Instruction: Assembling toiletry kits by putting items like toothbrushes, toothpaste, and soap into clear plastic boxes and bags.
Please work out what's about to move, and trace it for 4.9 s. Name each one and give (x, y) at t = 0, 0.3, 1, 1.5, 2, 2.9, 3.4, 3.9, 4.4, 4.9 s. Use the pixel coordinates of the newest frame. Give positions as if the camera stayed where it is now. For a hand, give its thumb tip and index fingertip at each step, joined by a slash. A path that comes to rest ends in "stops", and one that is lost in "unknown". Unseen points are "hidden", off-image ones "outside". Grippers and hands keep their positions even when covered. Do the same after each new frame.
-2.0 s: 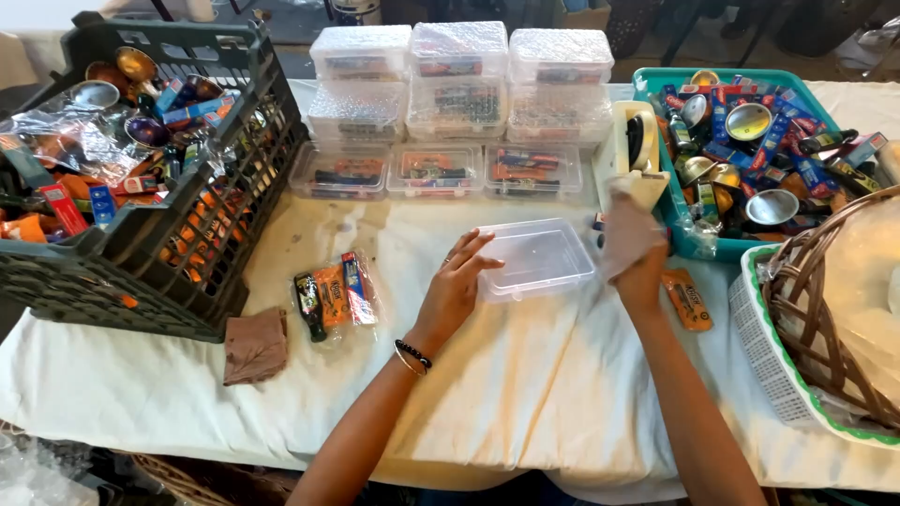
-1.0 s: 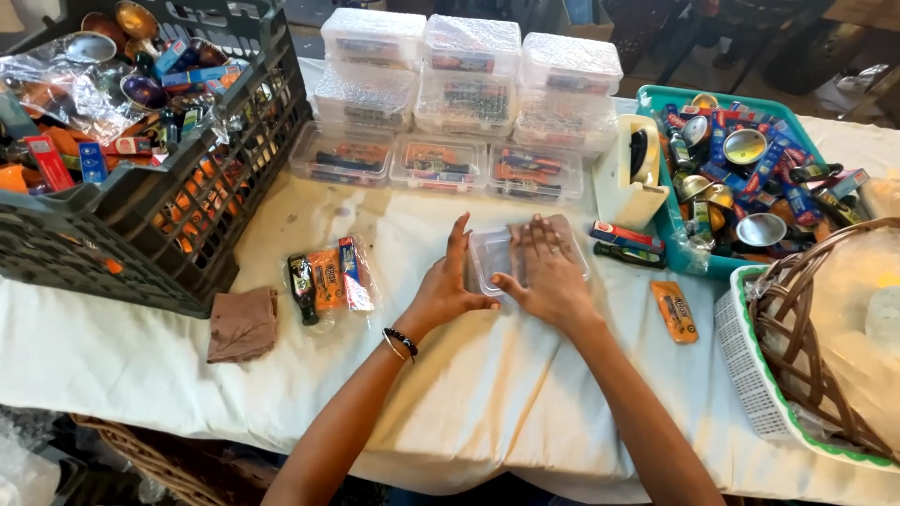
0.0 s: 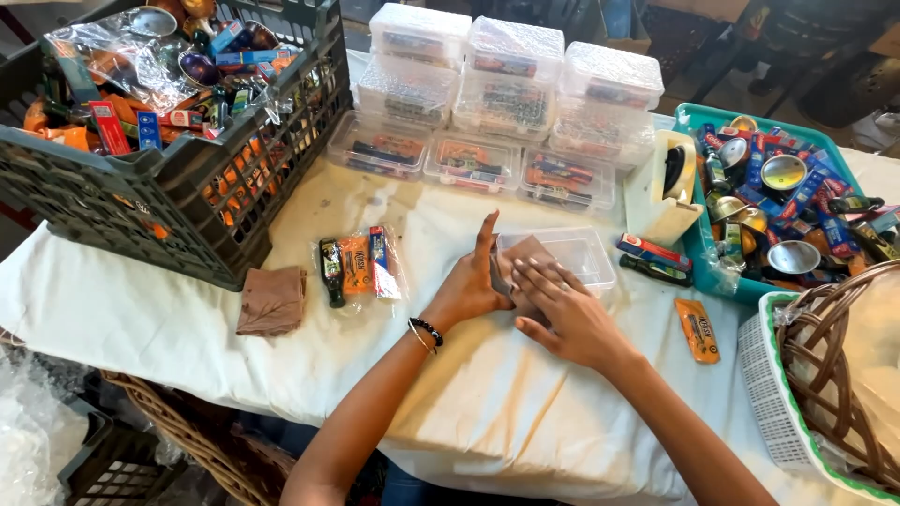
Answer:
brown cloth: (529, 273) (560, 287) (605, 263) (595, 263) (521, 260) (569, 240) (594, 236) (611, 266) (698, 360) (698, 360)
left hand: (513, 301)/(489, 209) (524, 308)/(489, 210) (525, 307)/(495, 219) (523, 304)/(489, 233) (518, 302)/(488, 242) (524, 302)/(489, 243) (522, 300)/(488, 242) (527, 301)/(491, 241) (518, 299)/(492, 235) (523, 311)/(505, 240)
right hand: (518, 322)/(517, 272) (559, 326)/(555, 281) (604, 275)/(601, 245) (595, 279)/(594, 254) (513, 294)/(506, 273) (559, 254)/(553, 235) (575, 259)/(587, 228) (596, 294)/(611, 267) (606, 311)/(600, 256) (620, 259)/(620, 237)

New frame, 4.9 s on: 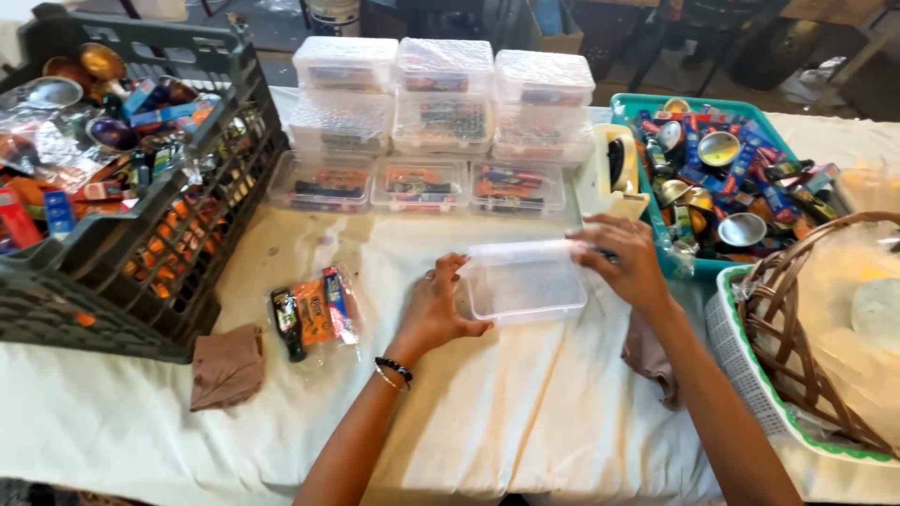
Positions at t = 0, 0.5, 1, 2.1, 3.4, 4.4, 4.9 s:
clear plastic box with hinged lid: (525, 278) (527, 271) (516, 260) (522, 250) stops
clear bag filled with toiletries: (314, 313) (314, 313) (314, 313) (314, 313) (436, 340) (519, 311) (525, 310)
left hand: (490, 327)/(460, 259) (487, 330)/(468, 253) (477, 324)/(451, 261) (458, 433)/(469, 401) (401, 331)/(445, 302) (497, 321)/(499, 306) (509, 320)/(510, 306)
right hand: (573, 261)/(569, 240) (541, 194)/(554, 191) (519, 213)/(552, 167) (348, 351)/(357, 313) (500, 304)/(485, 297) (610, 267)/(545, 292) (576, 300)/(556, 298)

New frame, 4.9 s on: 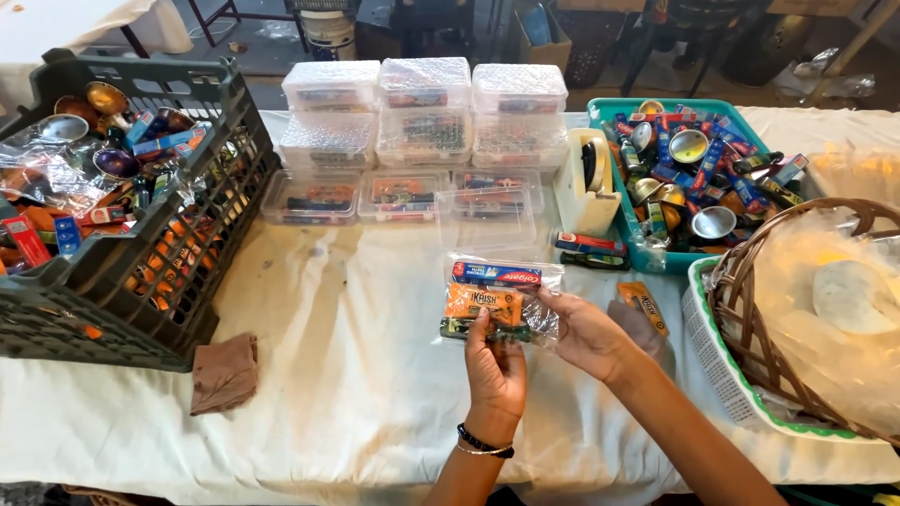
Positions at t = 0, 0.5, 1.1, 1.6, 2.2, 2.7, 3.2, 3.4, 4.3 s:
clear plastic box with hinged lid: (489, 239) (489, 239) (489, 239) (489, 239) (489, 239) (489, 239) (488, 258) stops
clear bag filled with toiletries: (498, 302) (524, 270) (507, 274) (501, 274) (497, 277) (484, 283) stops
left hand: (481, 312)/(483, 299) (449, 327)/(452, 304) (488, 287)/(490, 253) (488, 286)/(489, 256) (493, 295)/(490, 264) (459, 300)/(468, 269) (457, 292)/(440, 245) (454, 301)/(427, 249) (455, 304)/(421, 244)
right hand: (546, 291)/(528, 290) (566, 240)/(550, 245) (528, 252)/(511, 258) (519, 258)/(501, 266) (532, 269)/(521, 248) (532, 292)/(520, 273) (541, 257)/(519, 242) (528, 271)/(532, 235) (534, 282)/(533, 227)

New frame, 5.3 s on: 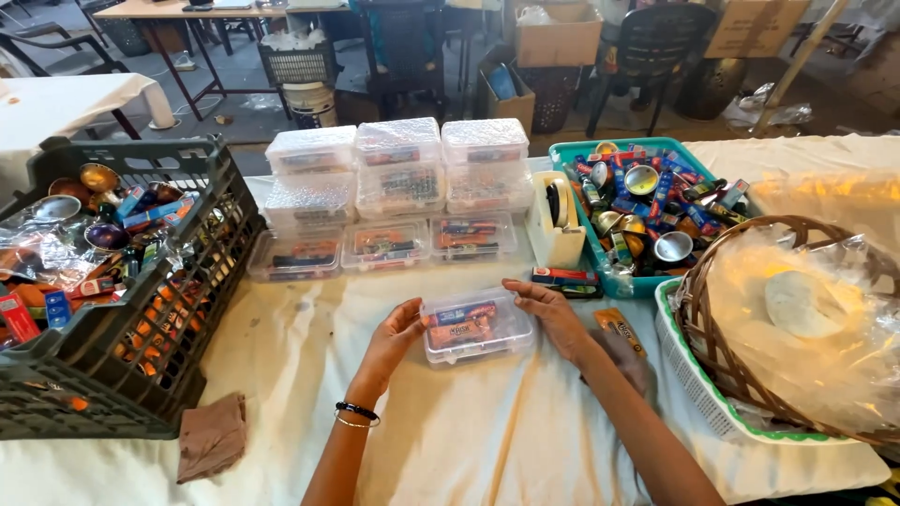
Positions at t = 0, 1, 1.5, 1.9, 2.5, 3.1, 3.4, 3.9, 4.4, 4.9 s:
clear plastic box with hinged lid: (477, 325) (478, 329) (475, 327) (474, 327) (468, 315) (466, 310) (465, 311) (347, 258) (285, 236) (291, 236)
clear bag filled with toiletries: (468, 326) (470, 329) (468, 327) (466, 327) (464, 315) (462, 310) (461, 311) (346, 259) (283, 236) (291, 236)
left hand: (424, 317)/(420, 300) (456, 374)/(427, 299) (455, 374)/(424, 298) (450, 369)/(424, 298) (443, 346)/(433, 301) (438, 339)/(425, 306) (436, 333)/(423, 306) (319, 289)/(304, 273) (246, 263)/(233, 241) (282, 247)/(229, 247)
right hand: (516, 299)/(505, 285) (505, 372)/(490, 293) (503, 370)/(490, 293) (501, 369)/(488, 295) (489, 357)/(491, 290) (483, 354)/(488, 294) (482, 353)/(489, 293) (481, 341)/(484, 287) (475, 335)/(470, 297) (477, 332)/(475, 303)

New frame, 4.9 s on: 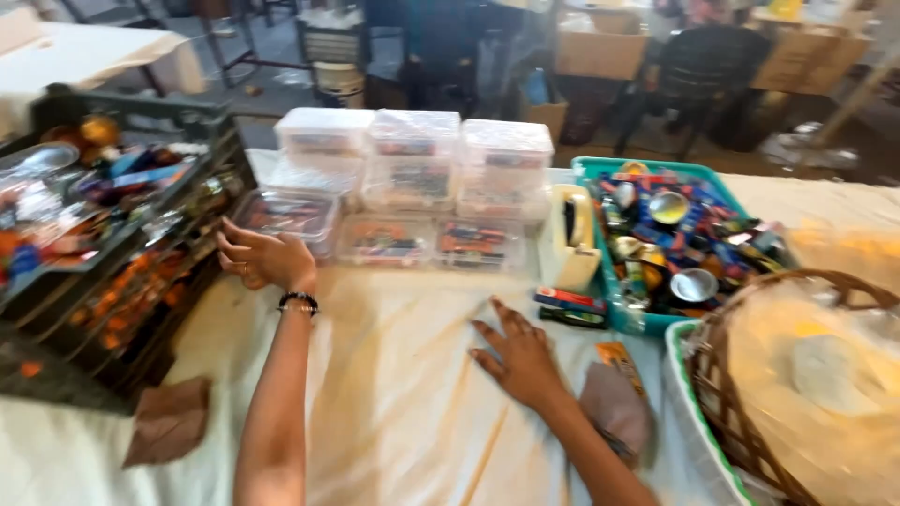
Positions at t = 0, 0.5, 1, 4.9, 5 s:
empty clear plastic bag: (35, 204) hidden hidden (129, 120) (224, 143)
left hand: (284, 232)/(227, 225) (617, 378)/(625, 374) (806, 384)/(825, 375) (83, 135)/(113, 99) (198, 198)/(225, 161)

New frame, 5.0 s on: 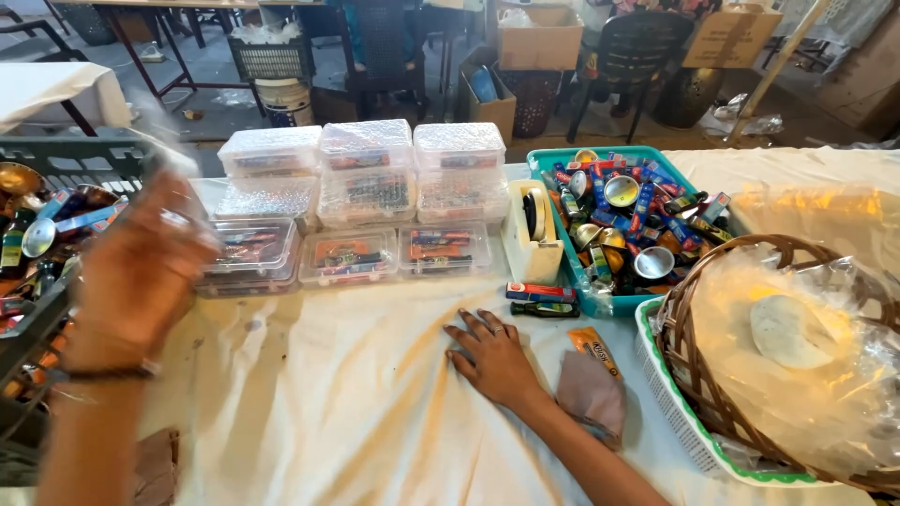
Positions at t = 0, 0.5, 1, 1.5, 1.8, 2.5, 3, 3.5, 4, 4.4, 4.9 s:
empty clear plastic bag: (169, 162) (426, 304) (448, 313) (450, 325) (449, 326) (426, 334) (415, 331) (419, 324) (408, 335) (405, 329) (397, 326)
small dark bottle with green label: (543, 309) (543, 309) (543, 309) (543, 309) (543, 309) (543, 309) (545, 311) (510, 324) (502, 318) (497, 323) (492, 322)
left hand: (146, 221)/(170, 178) (414, 331)/(414, 321) (405, 331)/(411, 300) (416, 349)/(410, 298) (409, 350)/(398, 290) (374, 342)/(397, 329) (455, 390)/(456, 364) (434, 369)/(438, 365) (429, 361)/(436, 349) (446, 372)/(434, 344) (427, 360)/(420, 359)
right hand: (453, 357)/(449, 327) (503, 310)/(470, 292) (486, 323)/(483, 296) (493, 336)/(494, 284) (492, 337)/(492, 282) (534, 320)/(516, 294) (526, 321)/(516, 306) (517, 310)/(521, 290) (523, 308)/(525, 294) (524, 315)/(524, 302) (515, 317)/(515, 304)

